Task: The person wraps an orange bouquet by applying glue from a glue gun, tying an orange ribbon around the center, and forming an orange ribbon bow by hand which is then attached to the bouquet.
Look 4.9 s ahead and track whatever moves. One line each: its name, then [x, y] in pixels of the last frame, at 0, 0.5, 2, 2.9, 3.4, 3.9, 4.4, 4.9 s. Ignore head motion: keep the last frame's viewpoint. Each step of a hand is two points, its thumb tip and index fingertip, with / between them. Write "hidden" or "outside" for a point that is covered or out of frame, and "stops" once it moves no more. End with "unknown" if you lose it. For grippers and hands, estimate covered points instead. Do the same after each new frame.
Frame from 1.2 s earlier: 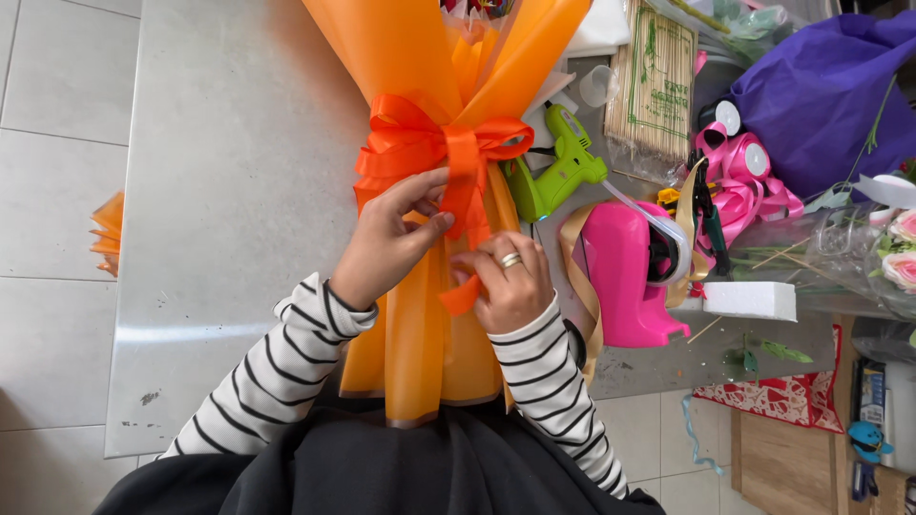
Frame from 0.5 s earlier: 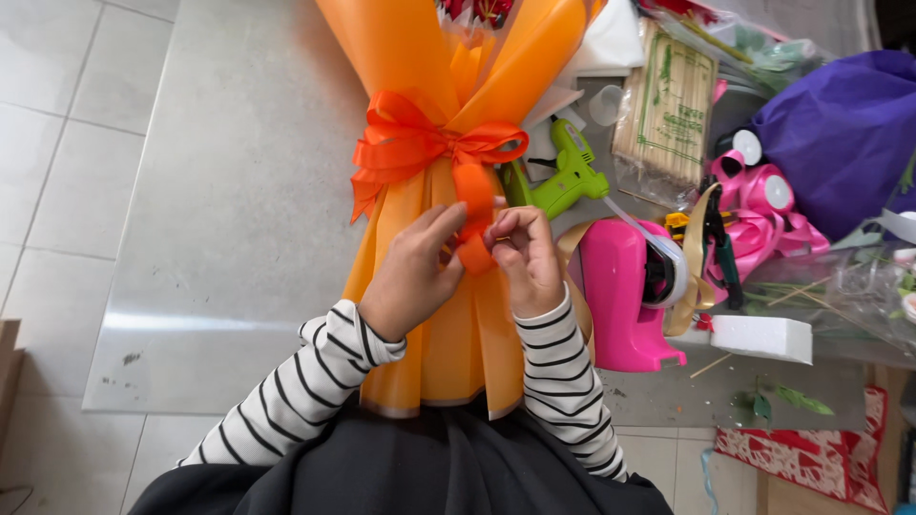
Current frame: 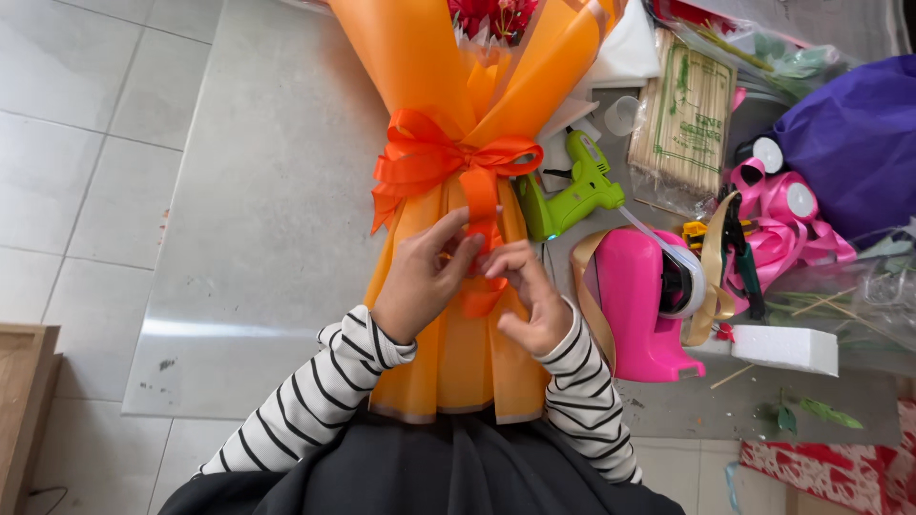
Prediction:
green glue gun: [581, 189] [575, 183] [686, 145] stops
black-handled scissors: hidden hidden hidden hidden hidden hidden [553, 244] [558, 329]
left hand: [475, 247]/[475, 240] [462, 251]/[470, 239] [469, 254]/[475, 234] [474, 263]/[486, 267] [503, 270]/[493, 262] [501, 275]/[503, 268] [513, 275]/[516, 258] [512, 265]/[512, 258]
right hand: [497, 313]/[496, 281] [597, 170]/[624, 199] [486, 305]/[494, 281] [515, 279]/[516, 270] [508, 281]/[513, 272] [525, 276]/[518, 273] [511, 283]/[506, 275] [552, 370]/[569, 355]

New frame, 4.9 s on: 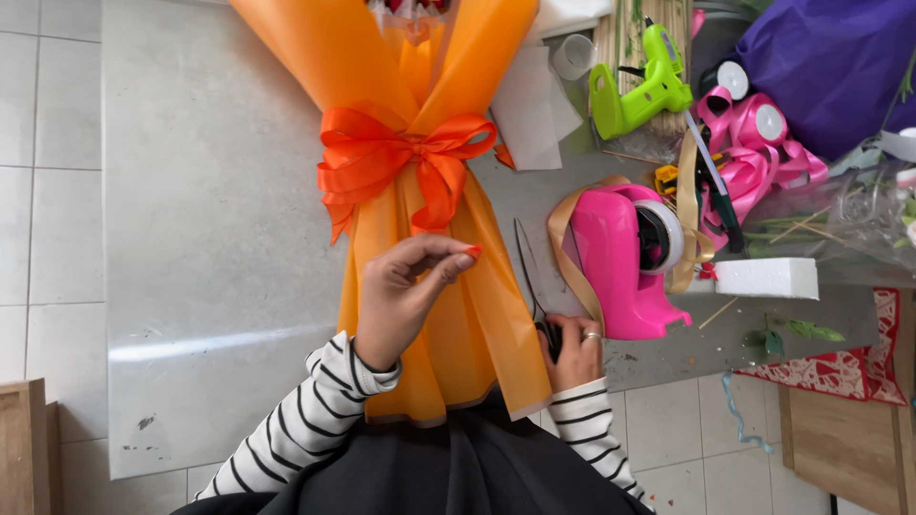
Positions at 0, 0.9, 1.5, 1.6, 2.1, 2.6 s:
black-handled scissors: [538, 303] [583, 299] [511, 290] [511, 291] [509, 292] [566, 272]
left hand: [474, 265]/[472, 256] [471, 229]/[425, 165] [495, 227]/[452, 168] [495, 229]/[456, 174] [494, 230]/[454, 183] [493, 251]/[465, 194]
right hand: [540, 340]/[555, 323] [561, 397]/[547, 301] [502, 319]/[508, 289] [504, 320]/[507, 292] [507, 319]/[507, 300] [545, 290]/[563, 271]

